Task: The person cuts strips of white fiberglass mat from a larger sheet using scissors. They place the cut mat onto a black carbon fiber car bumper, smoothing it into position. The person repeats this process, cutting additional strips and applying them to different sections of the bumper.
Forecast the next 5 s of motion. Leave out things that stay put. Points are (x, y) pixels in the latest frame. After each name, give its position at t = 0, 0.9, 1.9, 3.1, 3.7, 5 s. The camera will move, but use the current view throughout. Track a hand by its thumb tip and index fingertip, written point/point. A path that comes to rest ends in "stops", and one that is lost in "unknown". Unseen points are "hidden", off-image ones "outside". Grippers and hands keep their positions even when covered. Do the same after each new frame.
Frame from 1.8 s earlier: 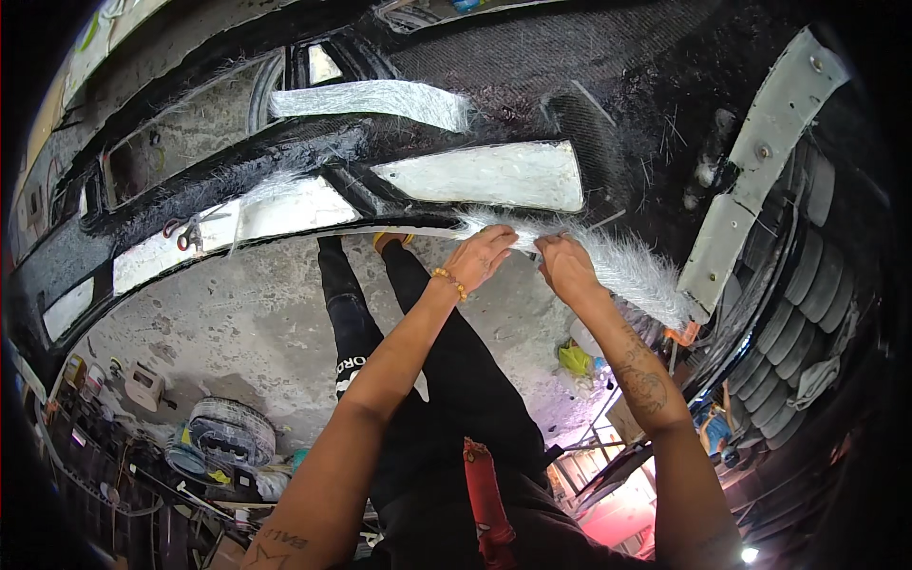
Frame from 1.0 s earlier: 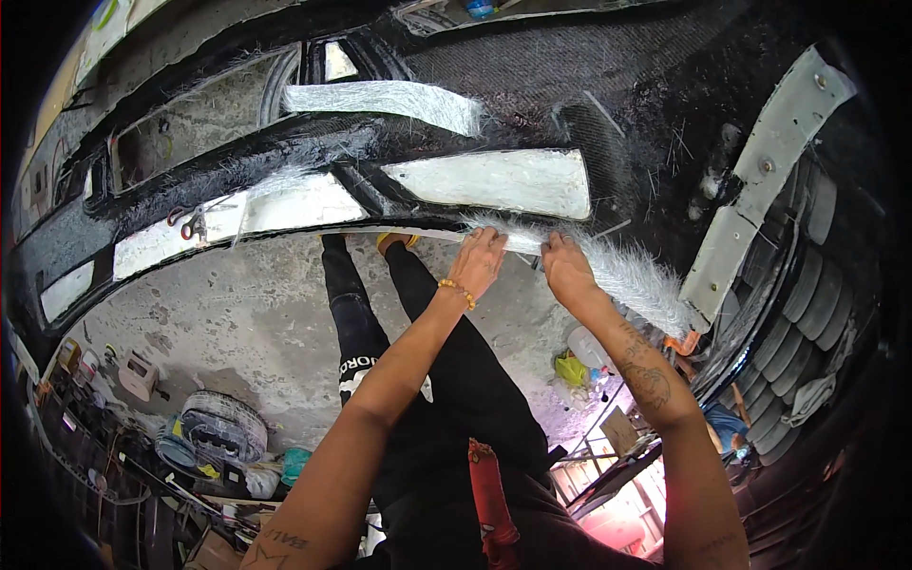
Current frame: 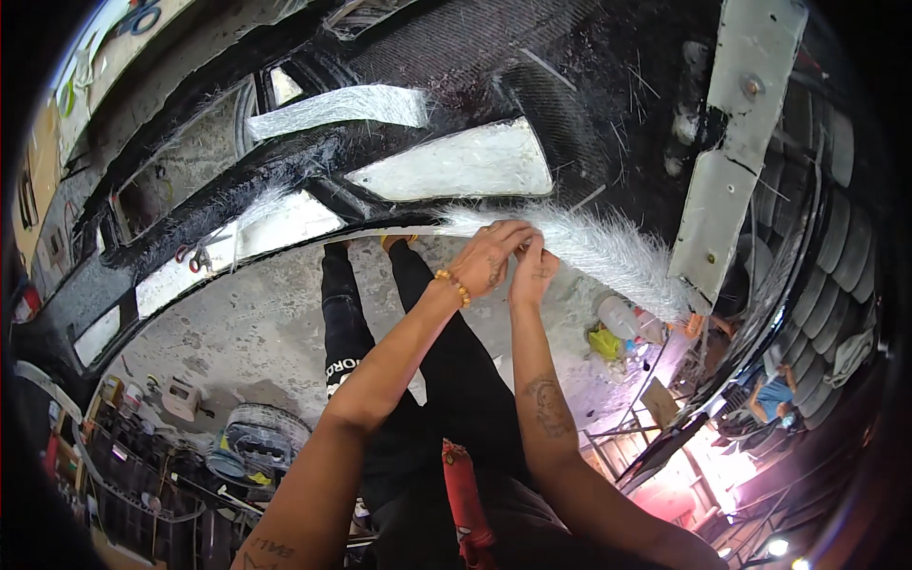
long frayed fiberglass strip: (591, 247) (575, 242) (583, 247) (566, 241) stops
left hand: (505, 254)/(532, 231) (481, 232)/(481, 225) (526, 234)/(551, 213) (465, 247)/(473, 221) (453, 242)/(457, 227) (474, 245)/(479, 225)
right hand: (537, 232)/(525, 230) (529, 221)/(525, 223) (546, 225)/(527, 235) (514, 228)/(511, 228) (502, 222)/(501, 232) (513, 223)/(513, 235)

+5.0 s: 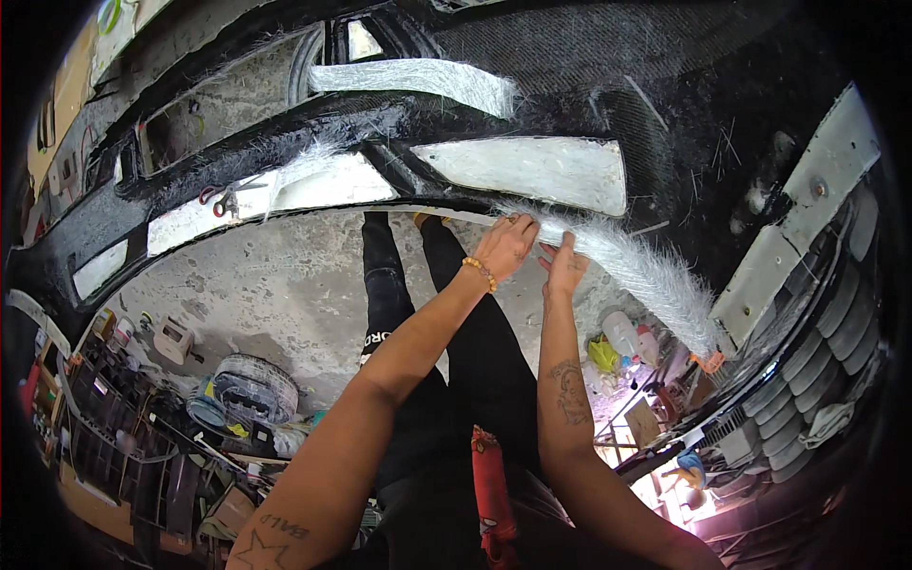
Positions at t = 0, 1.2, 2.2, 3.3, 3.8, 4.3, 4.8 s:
short white fiberglass strip: (302, 165) (356, 187) (490, 209) (497, 212) (493, 210) stops
left hand: (526, 244)/(536, 227) (346, 190)/(341, 190) (450, 202)/(437, 212) (465, 235)/(463, 213) (474, 228)/(478, 213) (466, 222)/(469, 210) (461, 217)/(463, 208)
right hand: (567, 231)/(561, 242) (373, 229)/(391, 216) (531, 221)/(540, 214) (535, 228)/(549, 215) (505, 245)/(497, 222) (510, 234)/(501, 216) (515, 232)/(506, 216)

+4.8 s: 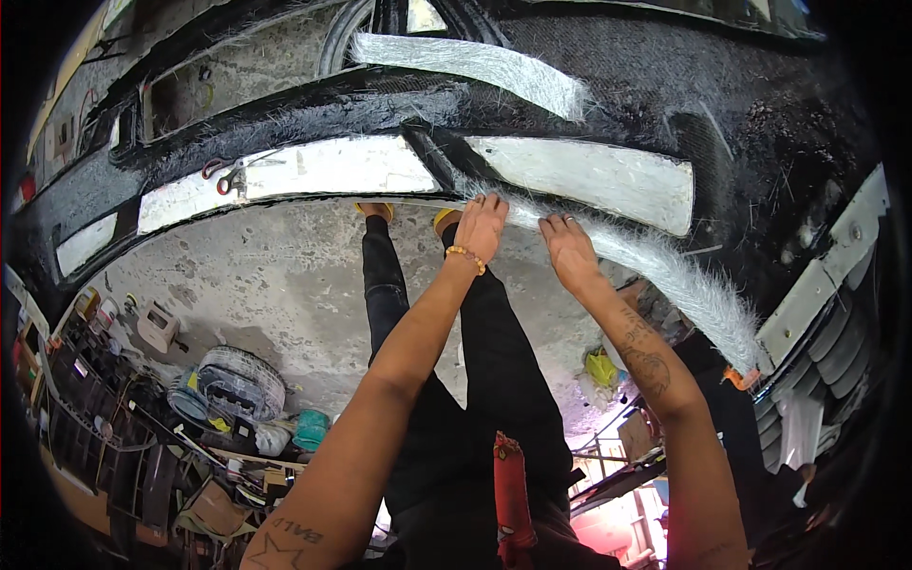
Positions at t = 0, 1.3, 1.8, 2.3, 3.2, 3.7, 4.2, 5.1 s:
wide white fiberglass strip: (475, 60) (475, 60) (475, 60) (475, 60) (475, 60) (475, 60) (480, 66) (419, 139)
left hand: (498, 219)/(502, 210) (513, 225)/(516, 212) (507, 221)/(510, 211) (501, 224)/(504, 209) (584, 263)/(584, 248) (482, 175)/(484, 149) (372, 61)/(366, 55) (242, 181)/(237, 156)
right hand: (556, 240)/(548, 222) (544, 235)/(531, 216) (556, 238)/(535, 217) (551, 252)/(539, 224) (575, 263)/(570, 244) (557, 282)/(556, 262) (451, 271)/(460, 251) (353, 219)/(354, 220)

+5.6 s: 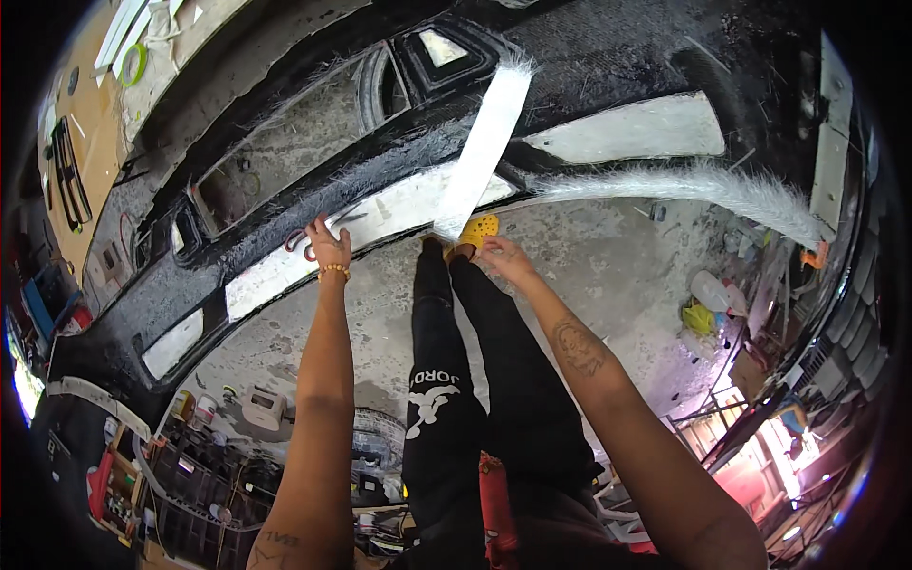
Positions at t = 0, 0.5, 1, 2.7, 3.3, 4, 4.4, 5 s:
short white fiberglass strip: (598, 185) (598, 185) (598, 185) (617, 190) (619, 188) (613, 193) (607, 194) (600, 190)
left hand: (342, 230)/(323, 213) (478, 202)/(450, 180) (464, 182)/(461, 177) (593, 211)/(604, 192) (615, 223)/(633, 192) (569, 231)/(569, 196) (562, 228)/(562, 194) (479, 207)/(455, 187)
right hand: (478, 251)/(483, 240) (488, 328)/(492, 315) (613, 207)/(608, 209) (629, 200)/(619, 212) (639, 198)/(630, 210) (646, 195)/(635, 203) (605, 194)/(592, 198) (552, 263)/(551, 262)

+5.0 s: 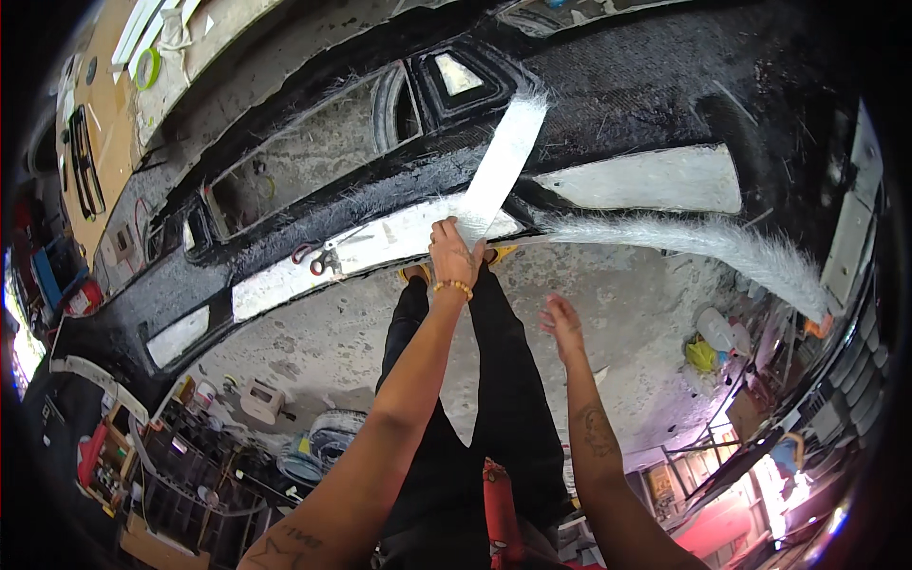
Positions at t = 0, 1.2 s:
wide white fiberglass strip: (499, 171) (372, 269)
left hand: (479, 240)/(455, 219) (367, 271)/(367, 274)
right hand: (549, 299)/(549, 296) (375, 231)/(404, 241)

